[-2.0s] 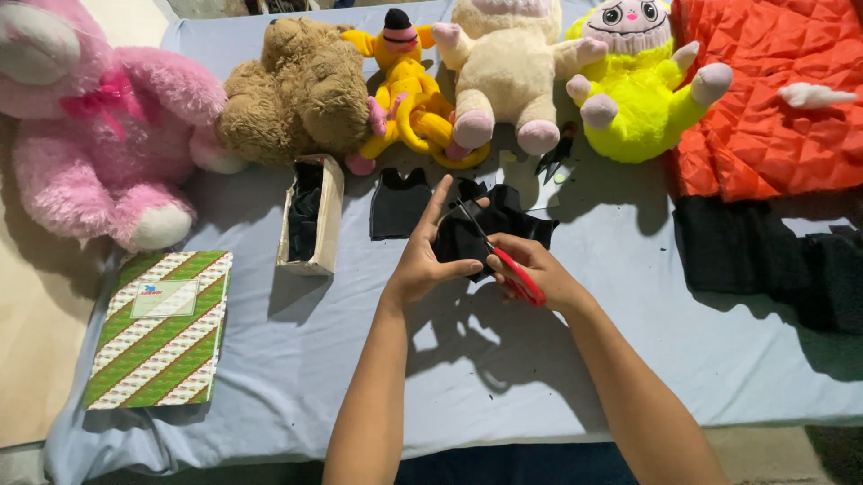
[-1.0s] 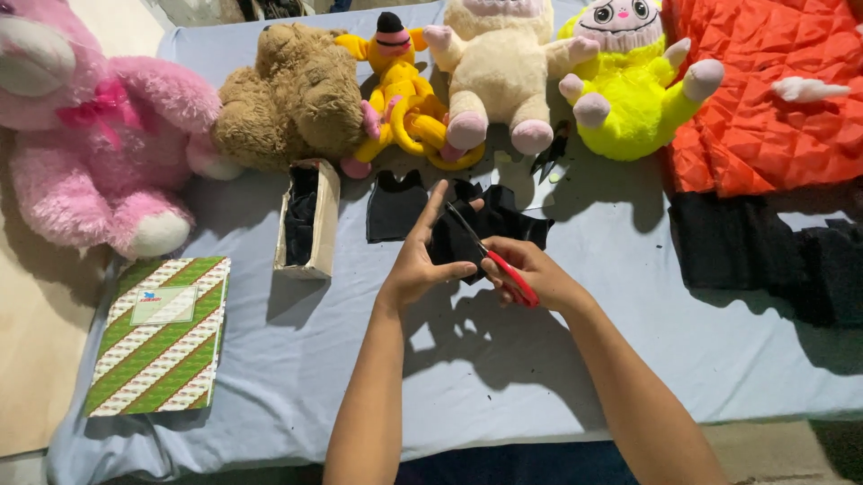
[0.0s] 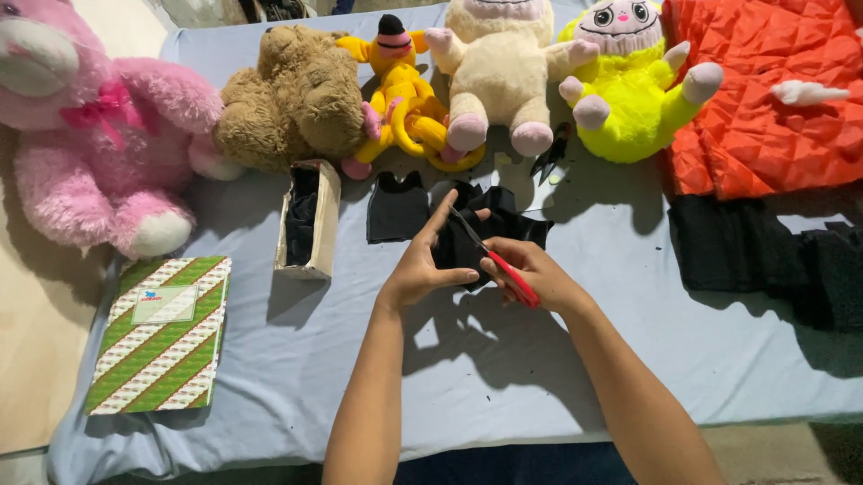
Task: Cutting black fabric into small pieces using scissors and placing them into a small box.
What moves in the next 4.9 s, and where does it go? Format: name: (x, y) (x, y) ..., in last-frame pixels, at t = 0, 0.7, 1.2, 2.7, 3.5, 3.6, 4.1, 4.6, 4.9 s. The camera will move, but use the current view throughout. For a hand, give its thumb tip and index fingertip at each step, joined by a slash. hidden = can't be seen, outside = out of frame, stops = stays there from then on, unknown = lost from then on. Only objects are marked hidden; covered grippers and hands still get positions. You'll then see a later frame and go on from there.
red-handled scissors: (496, 260) (498, 257) (555, 212) (546, 217) (551, 220) (548, 221) (578, 210) stops
vest-shaped black fabric cutout: (456, 247) (460, 248) (475, 254) (493, 258) (487, 254) (482, 249) (450, 237) (406, 209) (409, 205)
left hand: (476, 277)/(454, 191) (471, 269)/(448, 187) (466, 243)/(465, 194) (487, 262)/(484, 204) (482, 251)/(483, 213) (470, 235)/(466, 203) (451, 221)/(456, 202) (409, 204)/(417, 174) (392, 205)/(402, 175)
right hand: (481, 266)/(470, 263) (484, 264)/(472, 257) (539, 212)/(538, 195) (505, 231)/(526, 204) (512, 238)/(532, 213) (511, 233)/(532, 212) (546, 205)/(572, 196) stops

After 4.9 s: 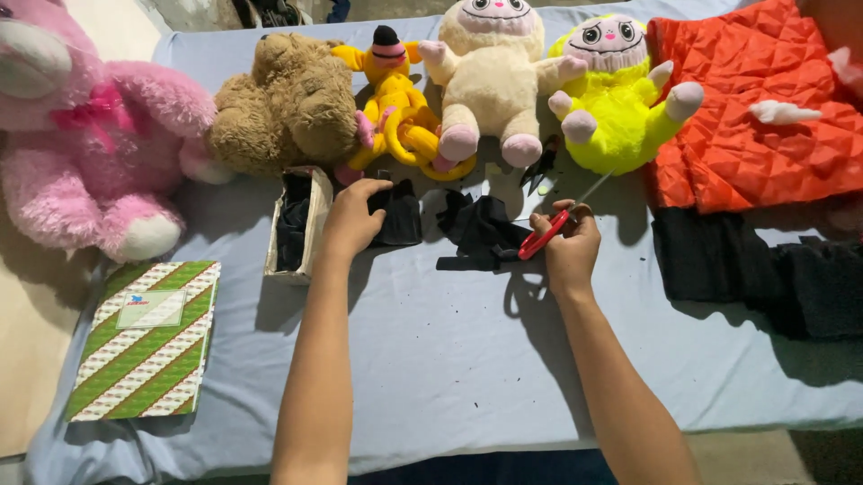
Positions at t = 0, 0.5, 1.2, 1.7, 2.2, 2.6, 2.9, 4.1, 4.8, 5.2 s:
red-handled scissors: (561, 220) (567, 222) (566, 219) (552, 226) (526, 264) (541, 240) (552, 238) (553, 250) stops
small cardboard box: (297, 224) (297, 224) (297, 224) (297, 224) (297, 224) (297, 224) (297, 224) (438, 190) (472, 203) (472, 203)
large black fabric piece: (485, 229) (485, 229) (485, 229) (494, 233) (491, 299) (487, 323) stops
short black fabric strip: (462, 264) (462, 264) (462, 264) (467, 261) (428, 222) (462, 237) (461, 244) hidden (459, 247) (471, 261)
left hand: (380, 212)/(391, 183) (386, 208)/(397, 176) (398, 231)/(386, 197) (480, 251)/(482, 244) (424, 216)/(431, 215) (454, 227)/(442, 224) (340, 199)/(329, 188) (447, 221)/(460, 213) (476, 238)/(485, 221) (482, 261)/(489, 251)
right hand: (529, 217)/(551, 208) (532, 216)/(553, 207) (533, 210)/(553, 202) (515, 234)/(536, 205) (504, 300)/(497, 269) (532, 258)/(543, 227) (556, 240)/(579, 215) (554, 199)/(552, 189) (486, 243)/(479, 228) (511, 245)/(511, 232)

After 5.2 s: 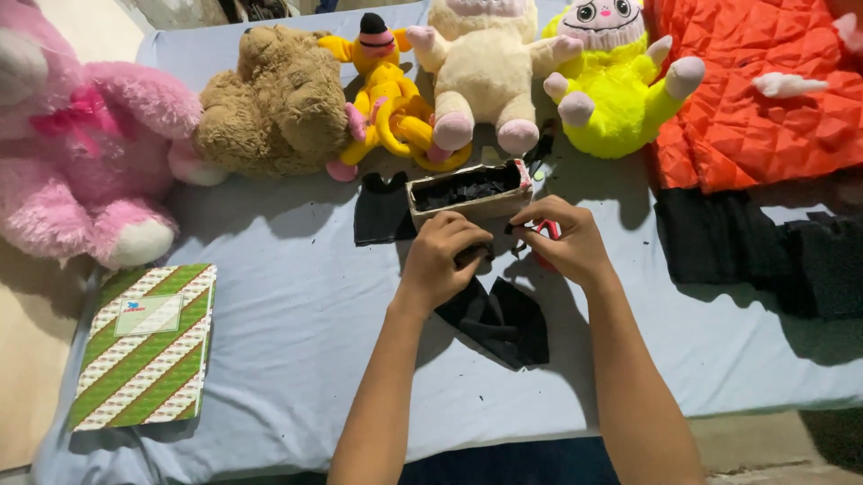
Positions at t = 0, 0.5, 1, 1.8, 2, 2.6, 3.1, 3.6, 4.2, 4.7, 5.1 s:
red-handled scissors: (550, 229) (550, 229) (550, 229) (558, 221) (568, 222) (514, 227) (500, 226) (491, 221) (523, 206) (518, 215) (532, 207)
short black fabric strip: (473, 252) (494, 242) (477, 250) (451, 232) (447, 223) (439, 193) (448, 195) (445, 194) (439, 197) hidden hidden
left hand: (484, 252)/(491, 241) (489, 240)/(495, 212) (491, 251)/(492, 229) (452, 222)/(461, 214) (449, 218)/(456, 204) (450, 198)/(451, 169) (464, 206)/(474, 170) (461, 207)/(474, 169) (453, 210)/(457, 160) (495, 249)/(509, 152) (499, 236)/(511, 184)
right hand: (514, 234)/(513, 221) (513, 225)/(508, 212) (521, 219)/(517, 209) (555, 223)/(581, 203) (565, 212)/(572, 198) (517, 247)/(494, 224) (509, 251)/(488, 228) (500, 249)/(485, 221) (525, 230)/(510, 213) (493, 238)/(505, 221) (497, 234)/(512, 220)

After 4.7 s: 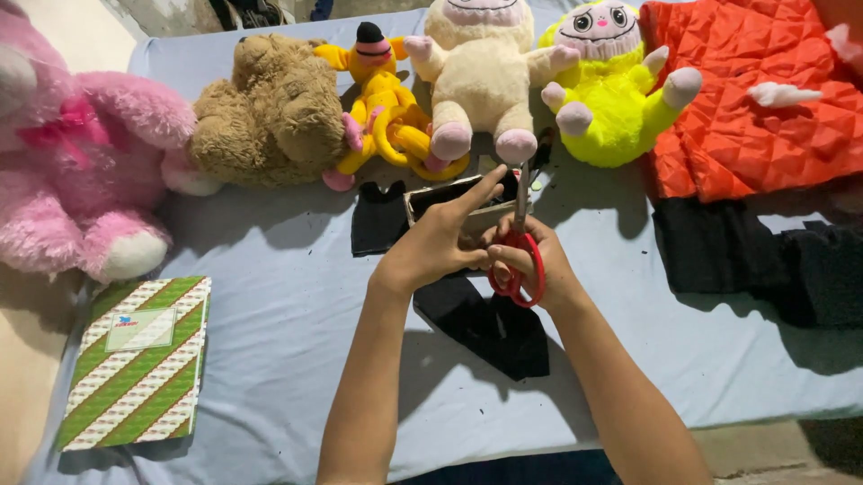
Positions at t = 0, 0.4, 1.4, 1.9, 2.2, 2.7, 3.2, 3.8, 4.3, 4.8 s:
red-handled scissors: (519, 240) (524, 236) (502, 263) (497, 263) (498, 262) (501, 263) (501, 260) (499, 261) (507, 249) (498, 241)
left hand: (493, 262)/(506, 165) (497, 249)/(508, 197) (443, 206)/(456, 175) (455, 220)/(461, 174) (459, 231)/(471, 193) (460, 234)/(470, 220) (461, 224)/(465, 220) (446, 180)/(445, 176) (483, 185)/(481, 183) (475, 183)/(472, 185)
right hand: (490, 250)/(503, 232) (494, 246)/(509, 232) (484, 267)/(473, 260) (480, 265)/(461, 263) (481, 268)/(463, 266) (486, 271)/(471, 274) (485, 267)/(472, 274) (485, 261)/(465, 269) (489, 243)/(478, 245) (479, 233)/(476, 250)

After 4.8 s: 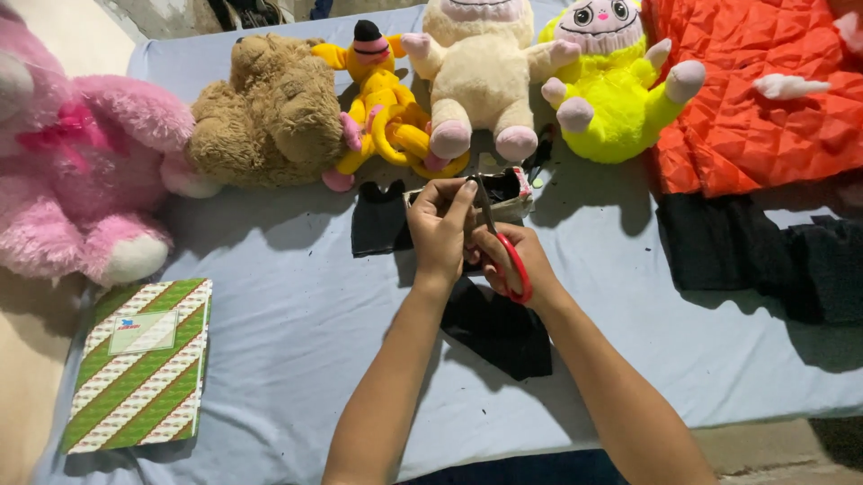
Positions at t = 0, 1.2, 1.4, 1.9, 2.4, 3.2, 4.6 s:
red-handled scissors: (498, 240) (565, 211) (564, 210) (562, 216) (511, 206) (525, 223) (498, 246)
left hand: (474, 182)/(471, 184) (486, 268)/(490, 265) (496, 255)/(495, 250) (498, 209)/(489, 223) (457, 193)/(460, 184) (463, 206)/(468, 196) (464, 196)/(455, 171)
right hand: (479, 232)/(476, 250) (541, 198)/(537, 200) (538, 200)/(534, 200) (540, 204)/(527, 205) (481, 207)/(479, 192) (500, 222)/(496, 221) (472, 240)/(464, 257)

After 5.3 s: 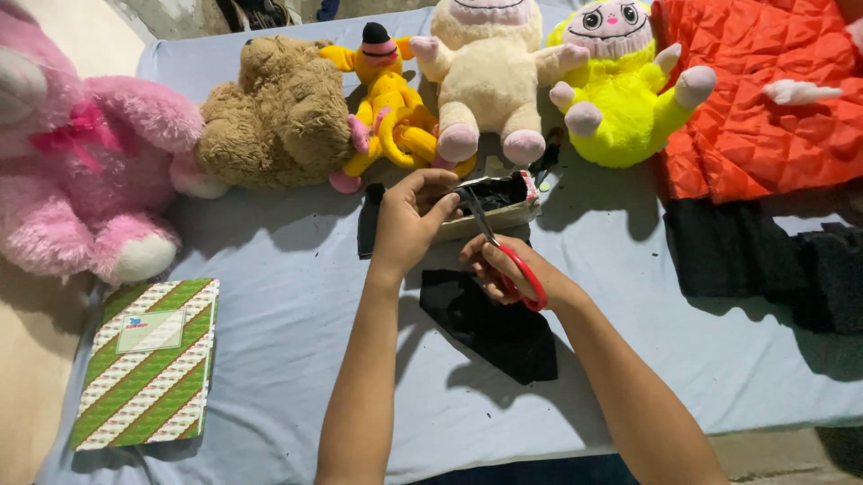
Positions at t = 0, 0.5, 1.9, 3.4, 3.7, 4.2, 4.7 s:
red-handled scissors: (500, 249) (502, 250) (498, 251) (499, 249) (502, 252) (523, 231) (524, 235)
left hand: (459, 197)/(460, 177) (462, 205)/(456, 171) (453, 197)/(458, 193) (460, 195)/(465, 202) (474, 203)/(468, 216) (489, 220)/(479, 237) (498, 225)/(497, 237)
right hand: (484, 242)/(462, 261) (476, 246)/(473, 264) (472, 247)/(468, 260) (483, 238)/(461, 257) (478, 244)/(467, 260) (503, 222)/(486, 226) (495, 241)/(495, 229)

